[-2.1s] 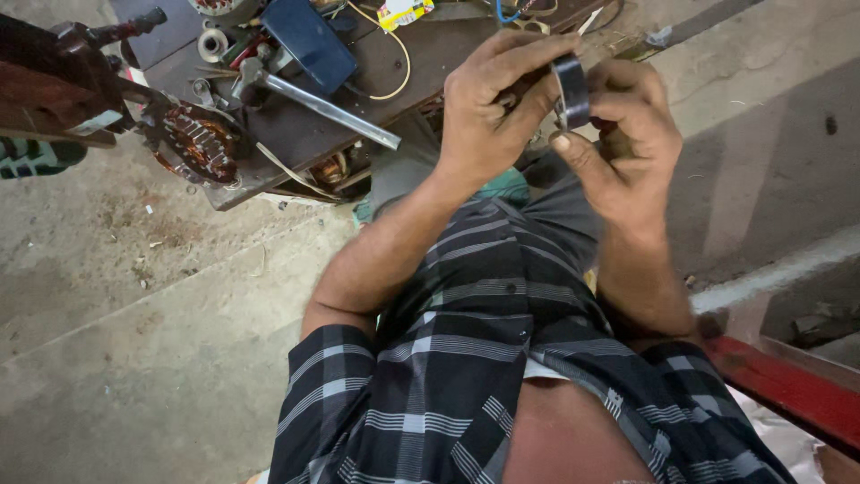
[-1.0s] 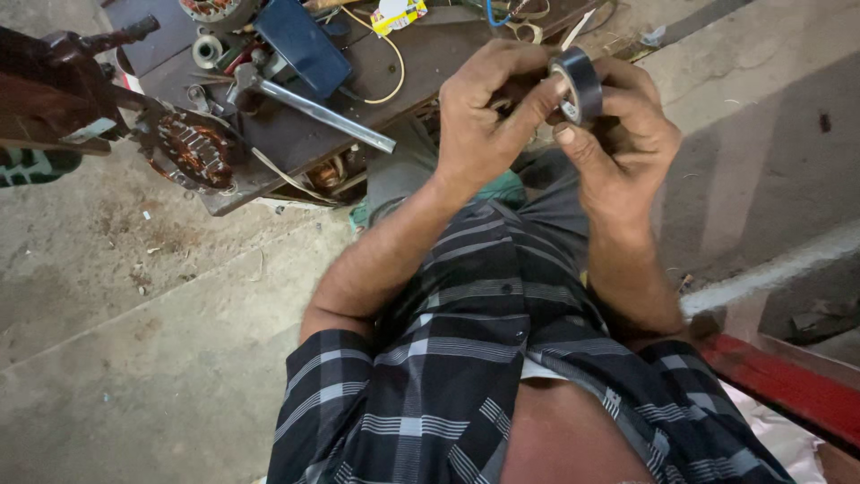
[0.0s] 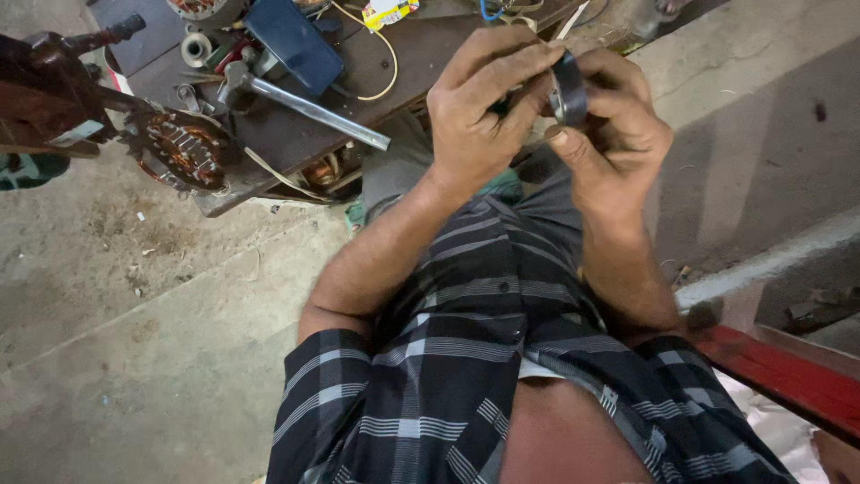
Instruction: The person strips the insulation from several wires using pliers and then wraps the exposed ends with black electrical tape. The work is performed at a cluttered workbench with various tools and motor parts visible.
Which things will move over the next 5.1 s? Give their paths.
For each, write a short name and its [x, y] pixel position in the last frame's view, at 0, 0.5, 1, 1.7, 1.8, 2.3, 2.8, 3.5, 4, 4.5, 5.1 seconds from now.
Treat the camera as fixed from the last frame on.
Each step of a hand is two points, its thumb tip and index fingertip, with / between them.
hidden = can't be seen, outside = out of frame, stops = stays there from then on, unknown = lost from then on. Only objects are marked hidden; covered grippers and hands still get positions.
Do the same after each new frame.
roll of black electrical tape: [568, 89] [566, 93] [567, 83] [564, 83] [564, 85] [569, 94] [577, 87] [585, 97] [583, 81] [568, 75] [570, 82]
left hand: [551, 77]/[548, 45] [548, 84]/[547, 50] [551, 83]/[550, 66] [547, 78]/[543, 55] [545, 78]/[540, 60] [545, 86]/[550, 56] [560, 94]/[550, 56] [576, 139]/[565, 93] [570, 132]/[564, 93] [551, 118]/[551, 103] [554, 127]/[557, 100]
right hand: [554, 139]/[567, 97] [556, 140]/[576, 100] [555, 132]/[588, 92] [544, 124]/[588, 99] [546, 124]/[588, 105] [553, 122]/[587, 105] [579, 120]/[619, 105] [600, 91]/[627, 72] [601, 102]/[620, 74] [583, 117]/[615, 82] [566, 127]/[606, 97]

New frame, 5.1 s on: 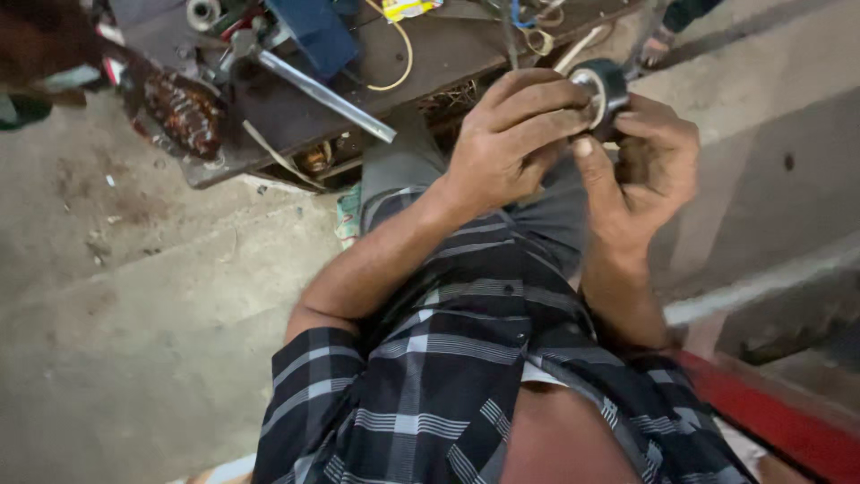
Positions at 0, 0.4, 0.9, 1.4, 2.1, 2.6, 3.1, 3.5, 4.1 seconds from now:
roll of black electrical tape: [598, 97] [593, 107] [588, 112] [591, 122] [589, 105] [592, 107] [610, 119] [607, 115] [606, 110]
left hand: [574, 140]/[584, 112] [549, 141]/[575, 113] [573, 108]/[589, 67] [565, 109]/[606, 73] [570, 100]/[593, 62] [576, 118]/[595, 66] [576, 138]/[592, 95] [581, 148]/[588, 115] [584, 149]/[587, 125]
right hand: [588, 141]/[631, 116] [582, 150]/[630, 124] [572, 154]/[623, 137] [568, 151]/[605, 143] [575, 144]/[616, 119] [581, 140]/[619, 133] [623, 137]/[650, 123] [624, 136]/[645, 116] [597, 136]/[592, 127]

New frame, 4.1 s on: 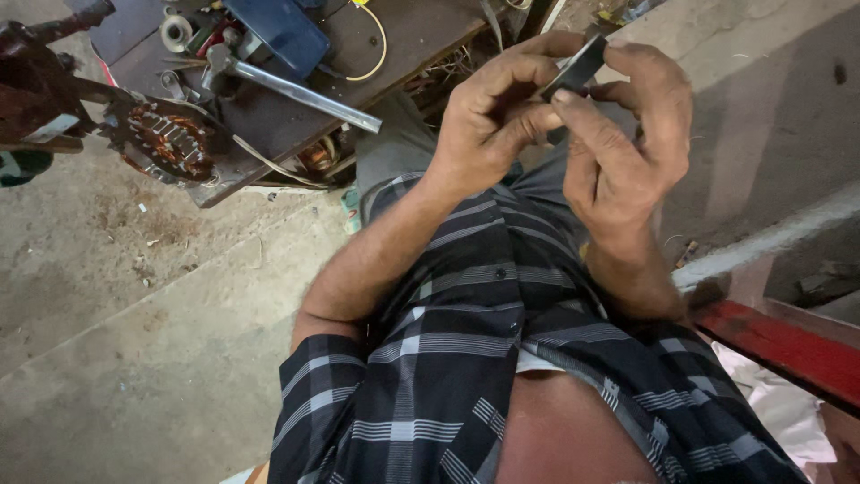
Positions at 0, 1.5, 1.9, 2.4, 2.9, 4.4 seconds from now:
roll of black electrical tape: [575, 70] [562, 74] [562, 83] [566, 84] [564, 85] [579, 119]
left hand: [560, 116]/[560, 89] [576, 125]/[560, 86] [579, 135]/[568, 97] [579, 140]/[563, 98] [581, 141]/[569, 99] [547, 127]/[574, 84]
right hand: [569, 101]/[559, 93] [577, 111]/[591, 88] [575, 118]/[588, 99] [580, 121]/[602, 93] [577, 122]/[592, 99] [588, 147]/[593, 87]

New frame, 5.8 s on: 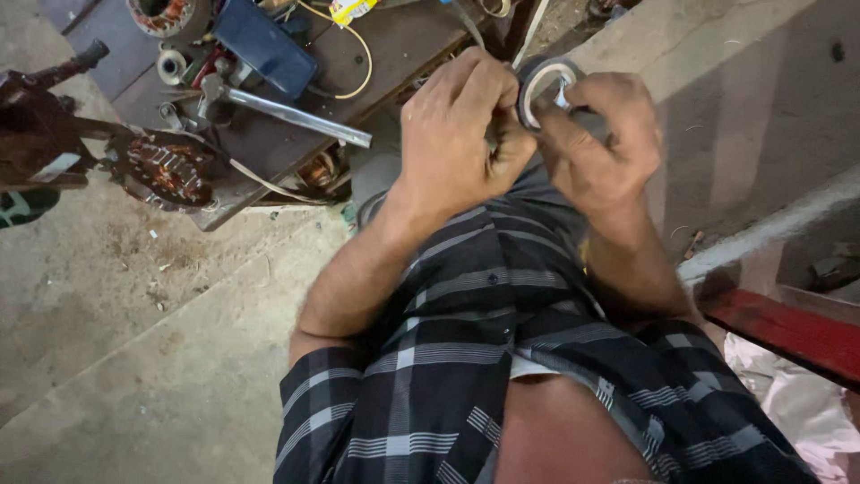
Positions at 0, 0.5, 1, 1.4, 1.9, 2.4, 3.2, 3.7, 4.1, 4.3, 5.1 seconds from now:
roll of black electrical tape: [551, 94] [549, 81] [547, 85] [525, 91] [566, 83] [550, 115] [595, 100] [553, 41] [537, 38] [533, 42] [531, 28]
spliced red and white wire: hidden hidden hidden hidden [506, 24] [506, 24] [506, 24] [500, 53] [504, 45] [502, 41] [501, 49]
left hand: [511, 120]/[501, 100] [518, 100]/[523, 66] [519, 75]/[513, 65] [481, 67]/[498, 80] [505, 145]/[501, 122] [531, 176]/[531, 156] [487, 96]/[472, 52] [499, 78]/[483, 13] [499, 62]/[497, 17] [500, 53]/[504, 23] [501, 52]/[499, 10]
right hand: [531, 115]/[545, 110] [528, 121]/[559, 90] [527, 109]/[552, 89] [522, 127]/[543, 88] [549, 126]/[577, 98] [537, 148]/[561, 121] [579, 129]/[606, 108] [531, 76]/[556, 50] [509, 68]/[534, 42] [508, 77]/[534, 48] [504, 65]/[528, 36]

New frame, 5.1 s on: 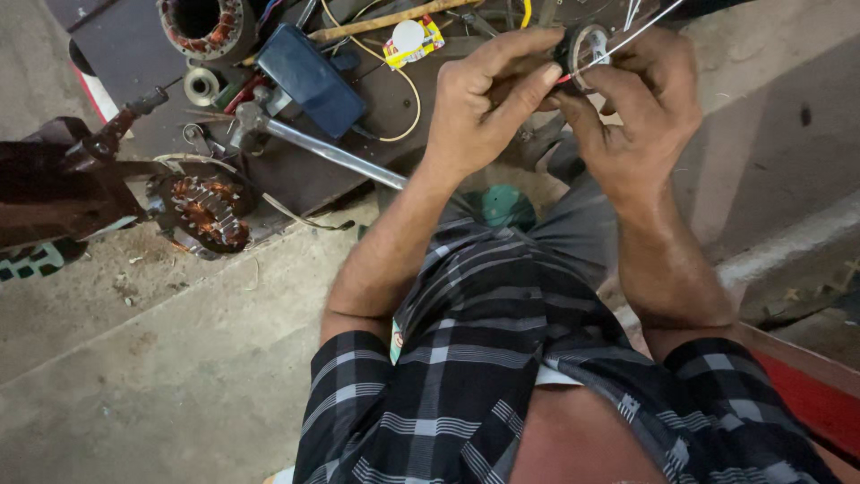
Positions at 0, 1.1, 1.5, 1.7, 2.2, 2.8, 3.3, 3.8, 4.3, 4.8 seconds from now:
roll of black electrical tape: [583, 56] [581, 93] [580, 101] [575, 98] [564, 115] [602, 31] [591, 76] [542, 52] [599, 50] [562, 48]
spliced red and white wire: [564, 79] [567, 76] [574, 76] [563, 73] [576, 74] [612, 62] [593, 42] [593, 36] [588, 32] [604, 24]
left hand: [549, 75]/[554, 34] [550, 87]/[553, 69] [554, 81]/[555, 69] [550, 86]/[549, 63] [530, 106]/[555, 65] [556, 96]/[567, 65] [561, 60]/[557, 45] [519, 80]/[535, 51] [558, 57]/[556, 35] [540, 82]/[544, 41]
right hand: [547, 87]/[581, 66] [554, 119]/[584, 99] [550, 132]/[582, 108] [549, 131]/[581, 107] [568, 153]/[578, 127] [570, 49]/outside [595, 60]/[595, 30] [573, 83]/[582, 30] [609, 28]/outside [589, 73]/[586, 34]

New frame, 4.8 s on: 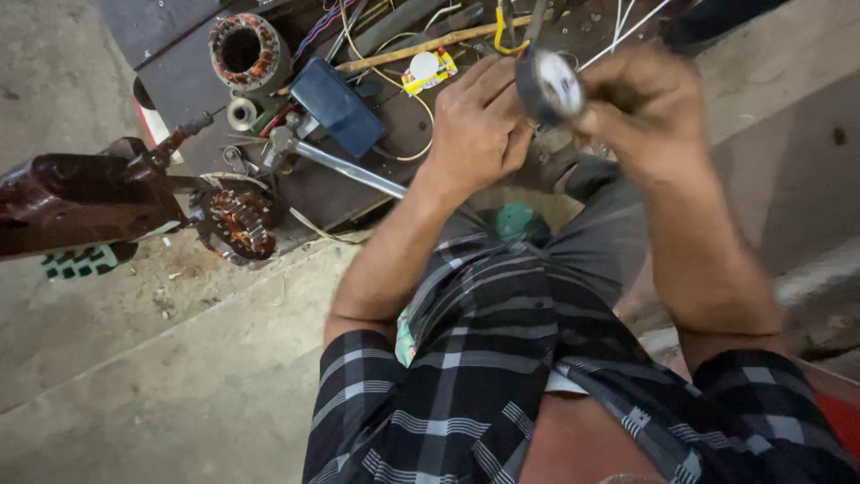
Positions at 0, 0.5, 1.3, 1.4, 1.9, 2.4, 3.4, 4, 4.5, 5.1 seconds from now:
roll of black electrical tape: [550, 87] [581, 101] [568, 108] [581, 87] [597, 124] [573, 91] [584, 86] [602, 131] [584, 54] [599, 123]
spliced red and white wire: [583, 69] [564, 91] [614, 62] [577, 78] [580, 88] [562, 83] [568, 72] [588, 99] [616, 74] [583, 87]
left hand: [535, 116]/[536, 82] [551, 108]/[552, 85] [551, 108]/[552, 80] [554, 100]/[552, 74] [555, 101]/[558, 70] [558, 105]/[555, 83] [553, 95]/[553, 75] [556, 111]/[564, 84] [562, 117]/[564, 88] [546, 110]/[553, 76]
right hand: [575, 109]/[571, 76] [590, 88]/[565, 64] [571, 58]/[576, 55] [590, 57]/[573, 51] [611, 92]/[590, 80] [584, 57]/[573, 57] [606, 53]/[577, 39] [604, 96]/[588, 83] [587, 76]/[598, 48] [616, 90]/[592, 82]

